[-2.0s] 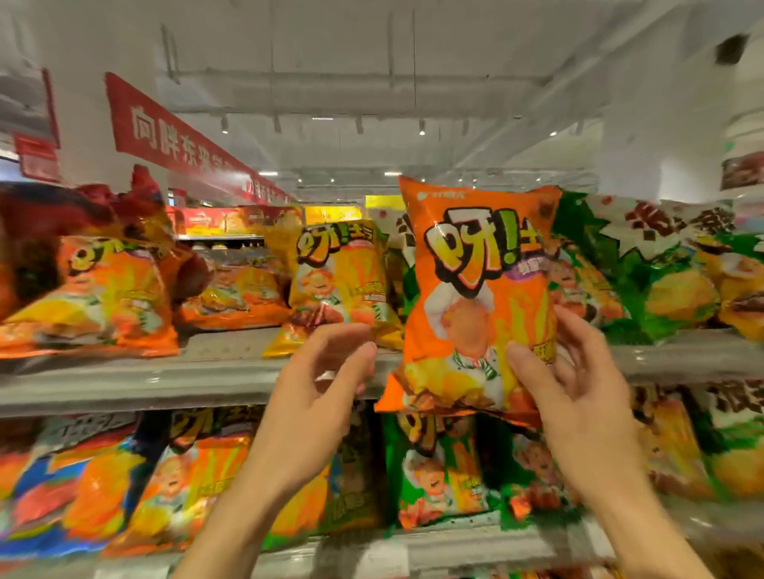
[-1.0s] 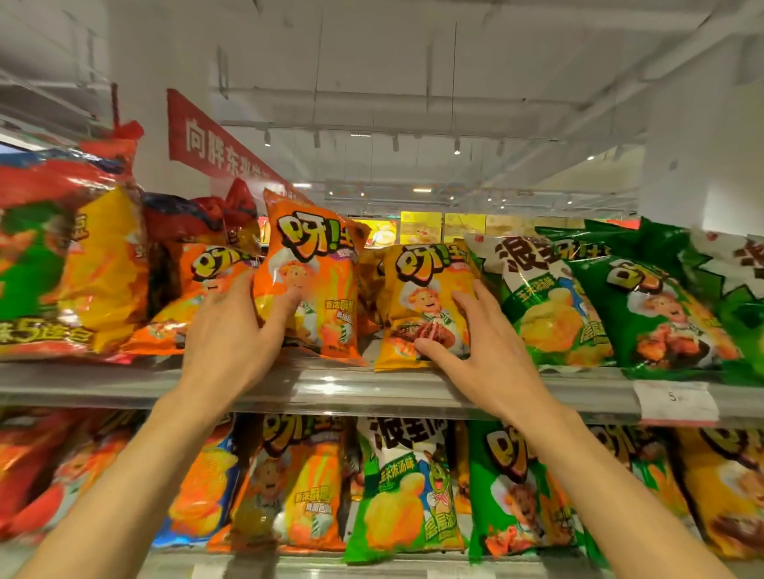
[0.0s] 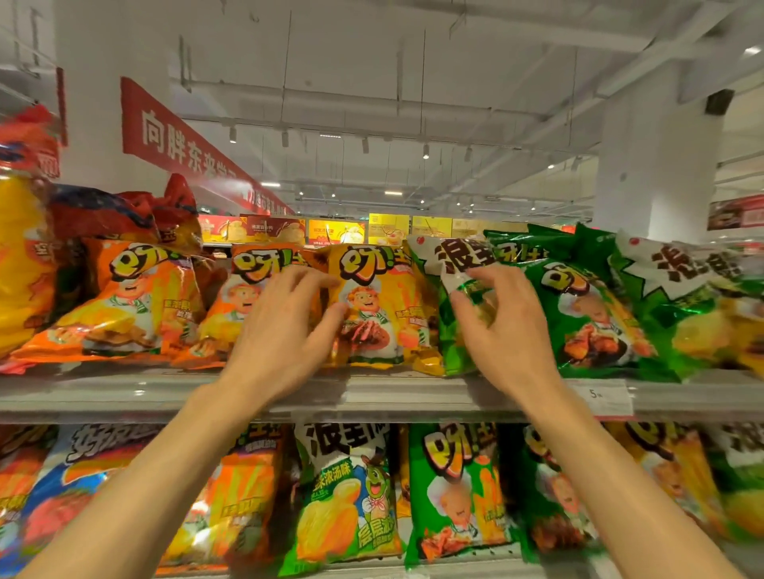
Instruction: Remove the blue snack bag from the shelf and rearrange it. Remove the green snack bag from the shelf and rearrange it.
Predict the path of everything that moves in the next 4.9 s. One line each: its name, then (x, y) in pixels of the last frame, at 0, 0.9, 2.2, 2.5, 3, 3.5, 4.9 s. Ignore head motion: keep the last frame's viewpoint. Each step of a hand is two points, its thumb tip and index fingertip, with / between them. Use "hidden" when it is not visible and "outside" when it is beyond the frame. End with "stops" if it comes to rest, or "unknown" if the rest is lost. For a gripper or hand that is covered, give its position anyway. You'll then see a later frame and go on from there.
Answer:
green and white corn chip bag: (460, 293) (472, 292) (751, 445) outside outside outside outside
left hand: (340, 301)/(335, 281) (390, 309)/(376, 290) (495, 471)/(483, 443) (677, 457)/(662, 433) (744, 385)/(744, 367) outside/(763, 343) outside/(763, 284)
right hand: (455, 292)/(468, 269) (480, 281)/(506, 274) (749, 464)/(740, 432) outside outside outside outside

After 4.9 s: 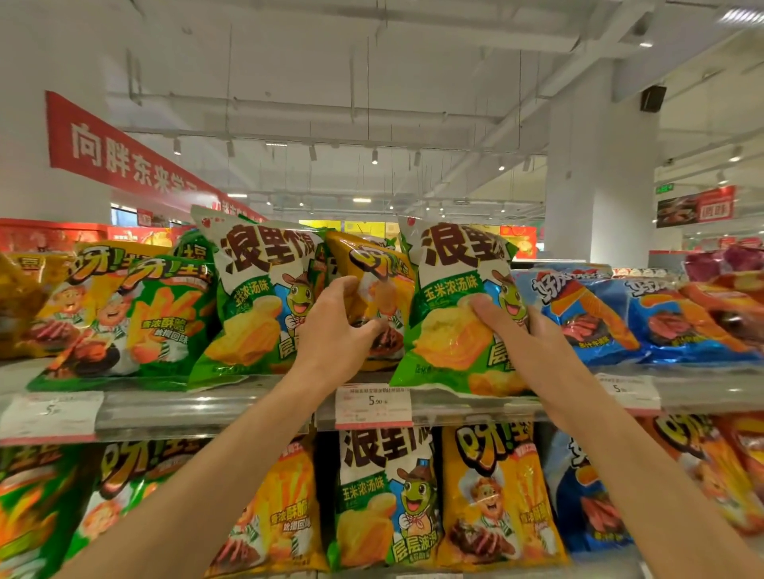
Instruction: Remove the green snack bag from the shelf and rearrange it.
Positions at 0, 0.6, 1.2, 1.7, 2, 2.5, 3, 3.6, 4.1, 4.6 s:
green and white corn chip bag: (463, 308) (461, 306) (379, 281) (361, 306) (359, 319) (369, 322) stops
yellow chef snack bag: (372, 293) (375, 274) (235, 250) (216, 246) (219, 251) (193, 265) outside (4, 305) (11, 308) (24, 308)
left hand: (389, 317)/(359, 275) (390, 296)/(358, 260) (200, 263)/(177, 222) (175, 264)/(160, 227) (169, 272)/(157, 239) (139, 279)/(118, 258) outside outside outside/(2, 282) outside
right hand: (479, 297)/(479, 296) (486, 299)/(482, 296) (384, 257)/(408, 265) (366, 295)/(419, 255) (354, 315)/(384, 283) (358, 321)/(383, 298) (183, 314)/(210, 295) (76, 336)/(155, 282) (75, 337)/(152, 285) (118, 319)/(146, 292)

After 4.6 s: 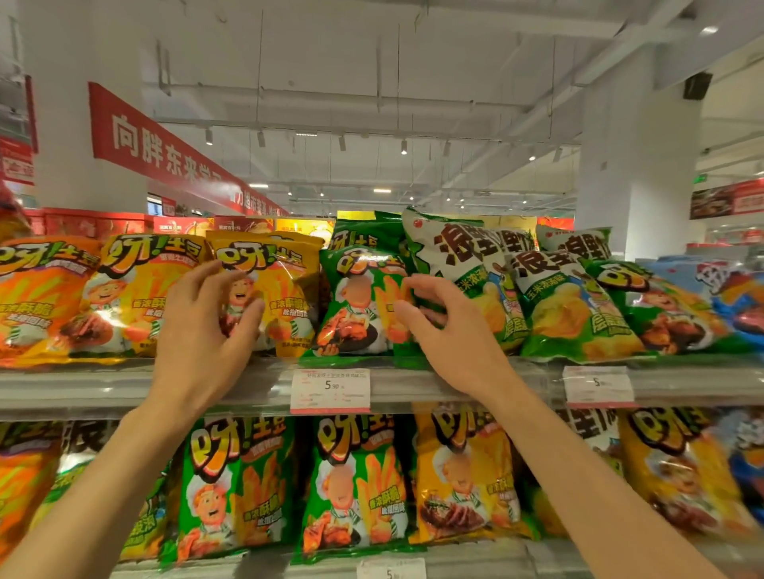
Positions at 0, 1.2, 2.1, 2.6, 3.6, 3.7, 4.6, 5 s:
green and white corn chip bag: (468, 281) (468, 281) (482, 283) (485, 285) (470, 219) (449, 220) (422, 239) (472, 232)
green chef snack bag: (654, 308) (654, 308) (660, 304) (662, 298) (592, 231) (559, 230) (489, 284) (513, 288)
left hand: (260, 299)/(243, 276) (516, 305)/(478, 277) (514, 303)/(445, 266) (512, 302)/(443, 267) (468, 225)/(397, 193) (446, 222)/(376, 190) (407, 242)/(345, 211) (443, 235)/(384, 201)
right hand: (397, 303)/(400, 279) (726, 310)/(727, 293) (686, 278)/(699, 301) (699, 274)/(691, 309) (627, 215)/(637, 207) (586, 214)/(602, 203) (485, 286)/(482, 259) (554, 295)/(559, 276)

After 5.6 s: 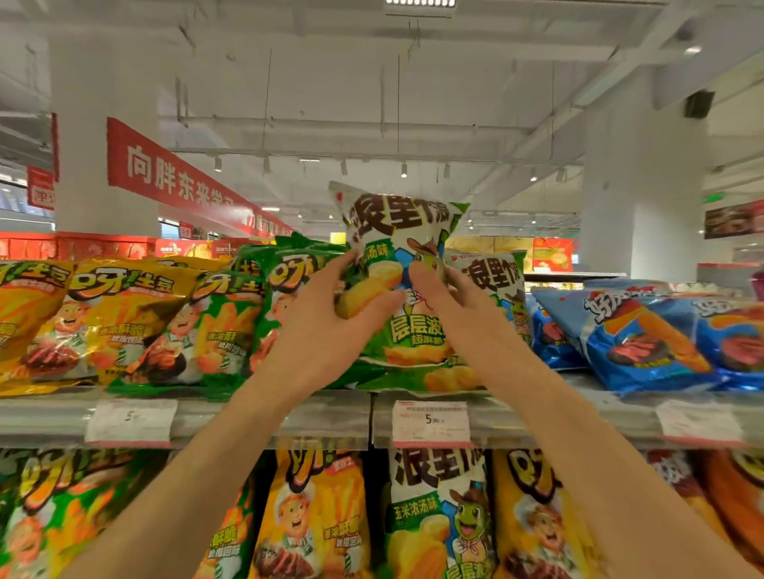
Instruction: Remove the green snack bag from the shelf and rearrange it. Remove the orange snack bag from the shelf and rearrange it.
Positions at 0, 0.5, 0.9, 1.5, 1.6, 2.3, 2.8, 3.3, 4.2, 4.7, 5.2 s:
green and white corn chip bag: (400, 275) (522, 294) (515, 323) (544, 335) (537, 329) stops
left hand: (398, 292)/(361, 241) (437, 342)/(417, 311) (383, 324)/(361, 296) (364, 317)/(340, 280) (364, 317)/(340, 277) (374, 330)/(353, 278) (374, 329)/(353, 279) (371, 330)/(349, 305) (350, 477)/(354, 460) (516, 568)/(513, 549) (666, 549)/(655, 531)
right hand: (410, 266)/(410, 260) (563, 279)/(556, 285) (507, 319)/(540, 288) (457, 320)/(485, 281) (413, 328)/(450, 285) (426, 330)/(447, 292) (515, 334)/(524, 292) (509, 336)/(523, 304) (553, 482)/(560, 458) outside outside

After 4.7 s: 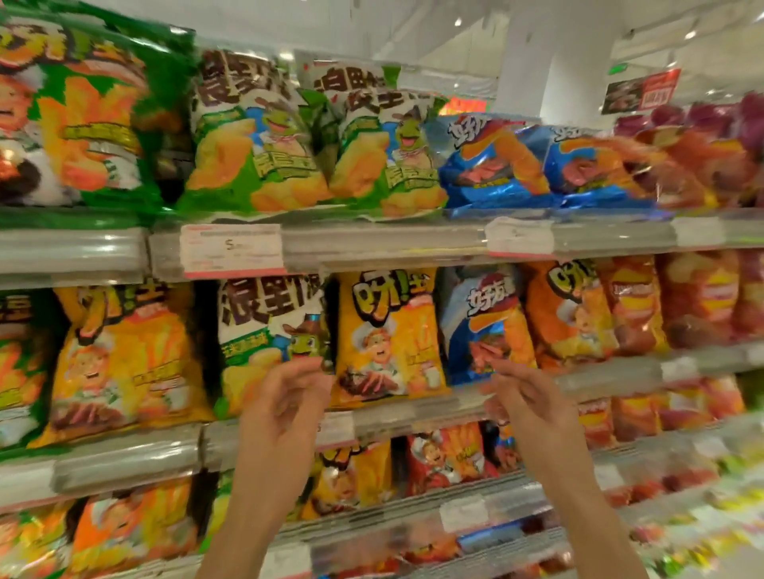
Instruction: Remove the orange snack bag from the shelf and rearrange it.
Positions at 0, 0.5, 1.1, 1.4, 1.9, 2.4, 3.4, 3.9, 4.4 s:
orange chef snack bag: (571, 310) (571, 310) (571, 312) (567, 314) (585, 311) (603, 348) (330, 425) (72, 440) outside
left hand: (325, 378)/(325, 362) (469, 345)/(464, 334) (500, 339)/(495, 315) (502, 339)/(497, 317) (502, 341)/(498, 317) (509, 353)/(512, 329) (73, 477)/(72, 449) outside outside
right hand: (498, 377)/(491, 368) (577, 355)/(570, 346) (586, 314)/(612, 301) (584, 309)/(600, 300) (611, 283)/(606, 298) (635, 347)/(612, 338) (343, 457)/(361, 428) (53, 472)/(97, 416) outside

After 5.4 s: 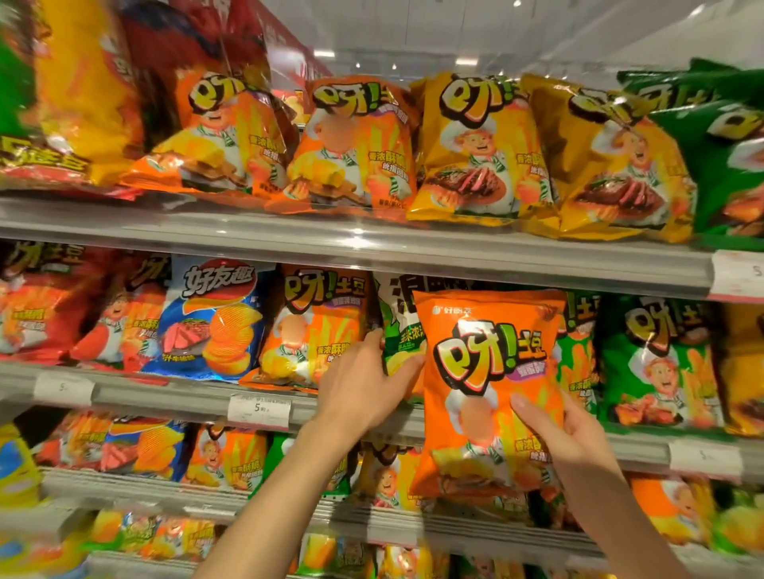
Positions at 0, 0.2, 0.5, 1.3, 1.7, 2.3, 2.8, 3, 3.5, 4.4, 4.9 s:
orange chef snack bag: (489, 392) (494, 390) (494, 390) (501, 384) (491, 380) (496, 407) (358, 394) (295, 389) (267, 380) (200, 315) (205, 310)
green and white corn chip bag: (406, 328) (406, 333) (394, 329) (368, 339) (365, 339) (420, 338) (459, 337) stops
blue ridged chip bag: (209, 320) (209, 320) (209, 320) (209, 320) (209, 320) (209, 320) (213, 318) (211, 316) (205, 314) (57, 329) (72, 332)
left hand: (423, 349)/(380, 325) (420, 339)/(382, 318) (384, 321)/(349, 303) (337, 342)/(319, 318) (339, 344)/(315, 318) (402, 343)/(386, 323) (185, 332)/(164, 312) (187, 325)/(163, 328) (177, 302)/(169, 303) (15, 331)/(15, 317) (31, 334)/(27, 319)
right hand: (524, 396)/(516, 358) (533, 390)/(520, 358) (544, 391)/(526, 357) (541, 377)/(536, 354) (526, 375)/(524, 349) (521, 413)/(524, 396) (368, 408)/(387, 391) (300, 393)/(338, 376) (266, 380)/(311, 364) (206, 299)/(263, 284) (184, 324)/(227, 298)

